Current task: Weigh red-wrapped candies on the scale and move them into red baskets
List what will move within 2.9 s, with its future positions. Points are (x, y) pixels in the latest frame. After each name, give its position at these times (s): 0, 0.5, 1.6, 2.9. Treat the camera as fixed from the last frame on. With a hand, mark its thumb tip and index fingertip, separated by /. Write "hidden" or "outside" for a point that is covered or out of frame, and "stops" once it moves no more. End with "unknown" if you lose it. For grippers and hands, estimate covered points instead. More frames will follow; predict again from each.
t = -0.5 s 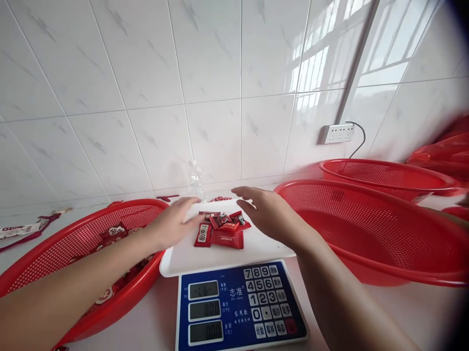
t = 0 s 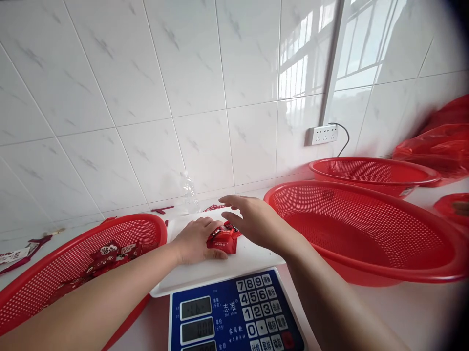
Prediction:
bunch of red-wrapped candies: (224, 239) (220, 224) hidden hidden
red candy with white label: (188, 251) (188, 251) hidden (239, 219)
left hand: (230, 258)/(224, 230) (223, 221)/(216, 228) unknown
right hand: (225, 212)/(218, 202) (226, 213)/(219, 206) (232, 185)/(222, 179) (244, 190)/(242, 169)

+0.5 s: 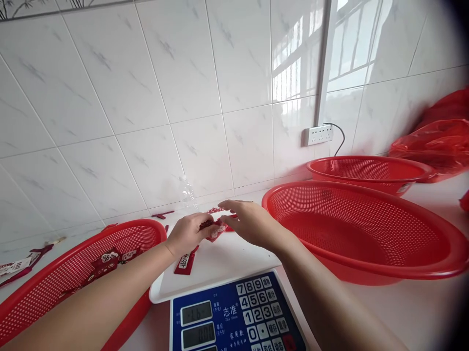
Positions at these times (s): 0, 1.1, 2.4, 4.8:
bunch of red-wrapped candies: (218, 227) hidden hidden (281, 229)
red candy with white label: (185, 260) hidden (238, 222) hidden
right hand: (224, 216)/(217, 210) (228, 189)/(219, 183) (240, 193)/(237, 173) unknown

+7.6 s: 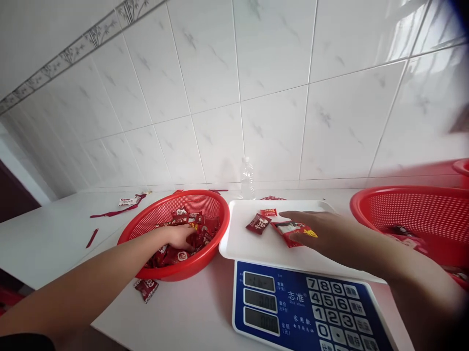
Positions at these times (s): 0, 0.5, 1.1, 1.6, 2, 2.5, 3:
handful of red-wrapped candies: hidden hidden (203, 234) (197, 208) (259, 214) (267, 230) (259, 225)
left hand: (193, 252)/(195, 240) (191, 231)/(190, 231) (199, 248)/(202, 241) (202, 215)/(201, 213) (263, 229)/(259, 224) (265, 247)/(274, 233) (260, 239)/(261, 225)
right hand: (295, 231)/(279, 216) (294, 232)/(278, 215) (291, 233)/(274, 218) (295, 231)/(278, 215) (302, 229)/(285, 211) (283, 238)/(261, 217) (300, 230)/(280, 231)

